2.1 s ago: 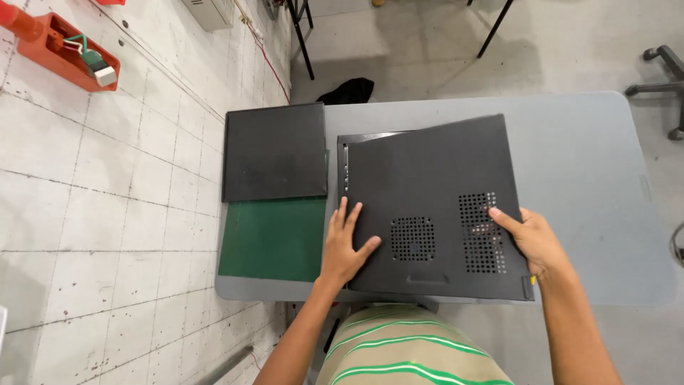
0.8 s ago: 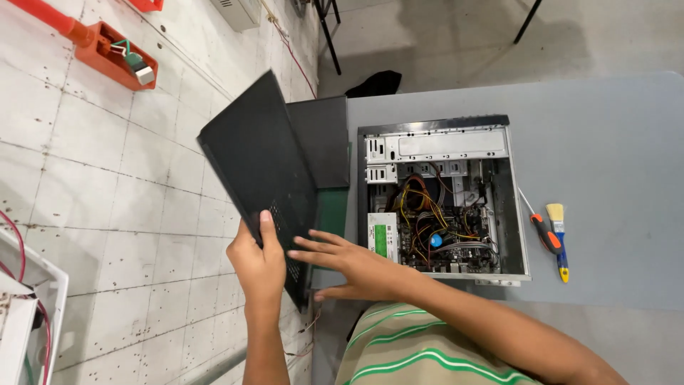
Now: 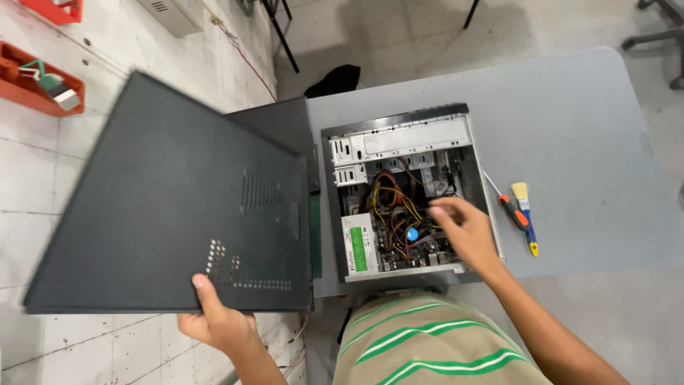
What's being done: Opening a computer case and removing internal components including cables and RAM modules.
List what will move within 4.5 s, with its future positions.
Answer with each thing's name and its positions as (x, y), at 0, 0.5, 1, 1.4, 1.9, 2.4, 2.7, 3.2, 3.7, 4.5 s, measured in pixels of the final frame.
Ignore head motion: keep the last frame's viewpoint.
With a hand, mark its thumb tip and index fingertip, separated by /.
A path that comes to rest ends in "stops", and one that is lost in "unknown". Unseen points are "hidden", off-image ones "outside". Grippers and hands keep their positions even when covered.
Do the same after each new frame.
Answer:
black vented side panel: (187, 209) (424, 116) (613, 88) (580, 105) (564, 113) stops
orange and black screwdriver: (508, 206) (508, 206) (508, 206) (508, 206) (508, 206) (499, 196) (500, 197) (518, 185) (513, 186) (479, 198)
left hand: (197, 276)/(191, 266) (337, 132)/(324, 139) (393, 212)/(380, 187) (384, 212)/(375, 189) (382, 212)/(373, 191) (382, 212)/(373, 191) (369, 218)/(371, 189) (373, 216)/(367, 192) (366, 204)/(366, 191) (374, 213)/(370, 204)
right hand: (433, 210)/(429, 205) (494, 207)/(505, 175) (607, 175)/(636, 150) (585, 163)/(602, 157) (576, 170)/(594, 163) (493, 209)/(506, 197) (502, 206)/(505, 199) (504, 222)/(529, 198) (538, 169)/(535, 155) (506, 201)/(512, 191)

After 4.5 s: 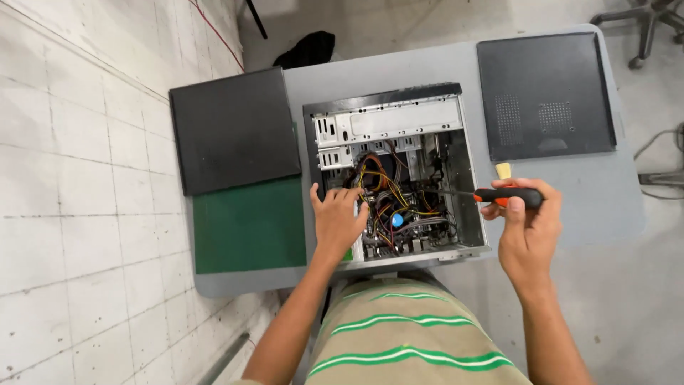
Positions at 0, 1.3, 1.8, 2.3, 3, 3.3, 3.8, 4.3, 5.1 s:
orange and black screwdriver: (492, 196) hidden (482, 156) (482, 156) hidden hidden hidden hidden hidden
left hand: (365, 203)/(360, 193) (327, 197)/(334, 181) (373, 215)/(355, 199) (363, 218)/(357, 202) (363, 209)/(355, 200) stops
right hand: (517, 197)/(520, 186) (458, 162)/(459, 146) (462, 199)/(473, 183) (468, 195)/(481, 178) (432, 172)/(441, 171) (433, 176)/(442, 179) (436, 193)/(436, 199) (430, 176)/(437, 183) (433, 180)/(439, 189)

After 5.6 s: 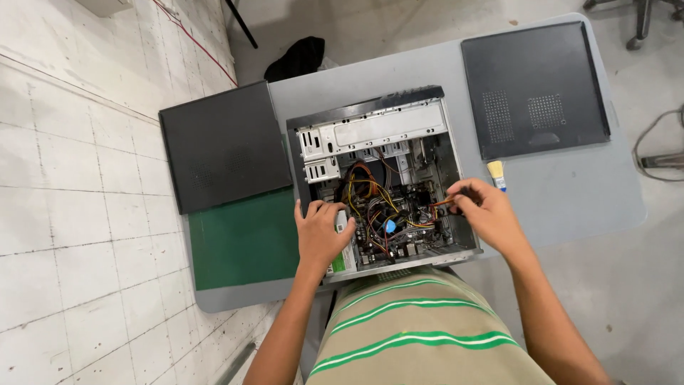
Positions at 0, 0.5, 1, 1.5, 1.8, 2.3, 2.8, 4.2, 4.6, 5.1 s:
twisted black SATA cable: hidden hidden hidden hidden hidden hidden hidden (449, 192) (252, 222) (216, 245)
left hand: (351, 218)/(345, 208) (350, 217)/(343, 208) (350, 217)/(342, 208) (349, 216)/(341, 203) (349, 216)/(341, 203) (350, 216)/(343, 204) (349, 218)/(342, 207) (443, 202)/(450, 187) (228, 168)/(237, 151) (214, 234)/(204, 231)
right hand: (458, 198)/(450, 192) (400, 190)/(409, 189) (407, 187)/(410, 187) (406, 189)/(410, 189) (407, 192)/(412, 190) (414, 193)/(413, 194) (401, 180)/(402, 180) (483, 192)/(483, 189) (466, 213)/(465, 200) (434, 232)/(437, 226)

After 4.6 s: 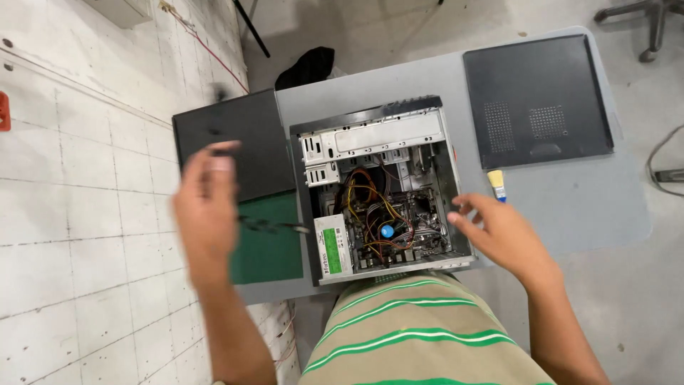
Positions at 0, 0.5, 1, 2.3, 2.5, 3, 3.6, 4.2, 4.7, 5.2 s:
twisted black SATA cable: (244, 217) (217, 243) (242, 248) stops
left hand: (222, 165)/(232, 150) (216, 233)/(207, 230) (339, 230)/(343, 225) (399, 254)/(393, 253) (399, 254)/(392, 254) (399, 253)/(391, 254) (401, 253)/(393, 254) (397, 253)/(386, 256) stops
right hand: (455, 217)/(455, 204) (428, 236)/(432, 231) (428, 234)/(422, 233) (444, 235)/(442, 234) (442, 239)/(441, 237) (443, 240)/(443, 238) (432, 228)/(435, 235) (439, 216)/(442, 215) (439, 220)/(442, 216) (437, 213)/(439, 210)

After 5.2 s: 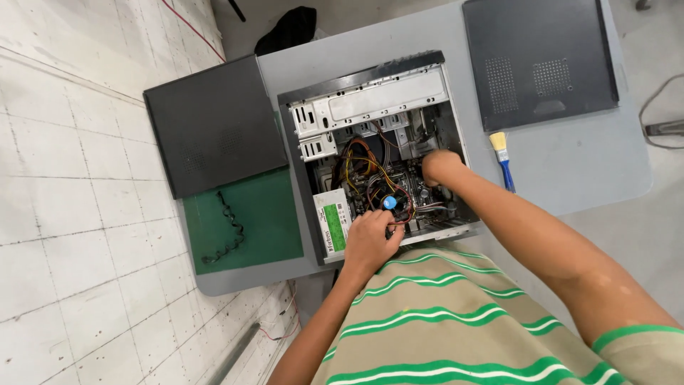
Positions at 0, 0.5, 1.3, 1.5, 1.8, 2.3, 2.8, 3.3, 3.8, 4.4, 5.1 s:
multicolored ribbon cable: hidden (440, 192) (491, 198) (507, 200) (439, 246) (454, 190) (430, 156) (451, 172) (408, 170) (382, 150) (373, 159)
left hand: (400, 227)/(389, 232) (382, 199)/(384, 207) (371, 197)/(375, 212) (394, 212)/(383, 181) (424, 214)/(417, 206) (423, 246)/(434, 231) (417, 232)/(423, 217) (341, 206)/(349, 195) (339, 207)/(345, 199) (333, 204)/(343, 197) (329, 192)/(322, 184)
right hand: (438, 182)/(440, 179) (448, 158)/(445, 171) unknown

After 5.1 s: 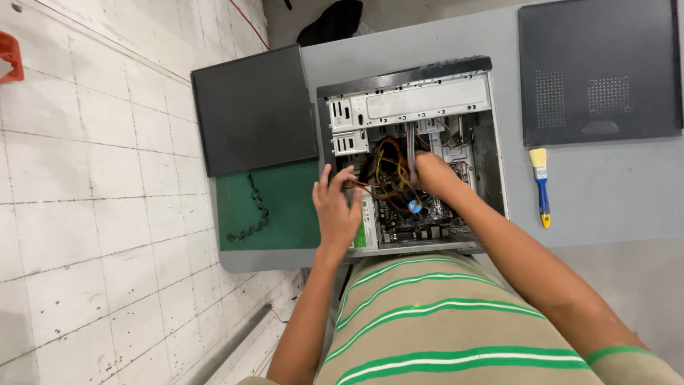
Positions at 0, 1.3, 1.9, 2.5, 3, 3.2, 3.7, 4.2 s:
right hand: (414, 179)/(412, 173) (415, 171)/(418, 169) (406, 179)/(409, 176) (419, 183)/(422, 181) (423, 183)/(424, 181) (422, 179)/(424, 177) (410, 181)/(414, 185) (400, 167)/(409, 175)

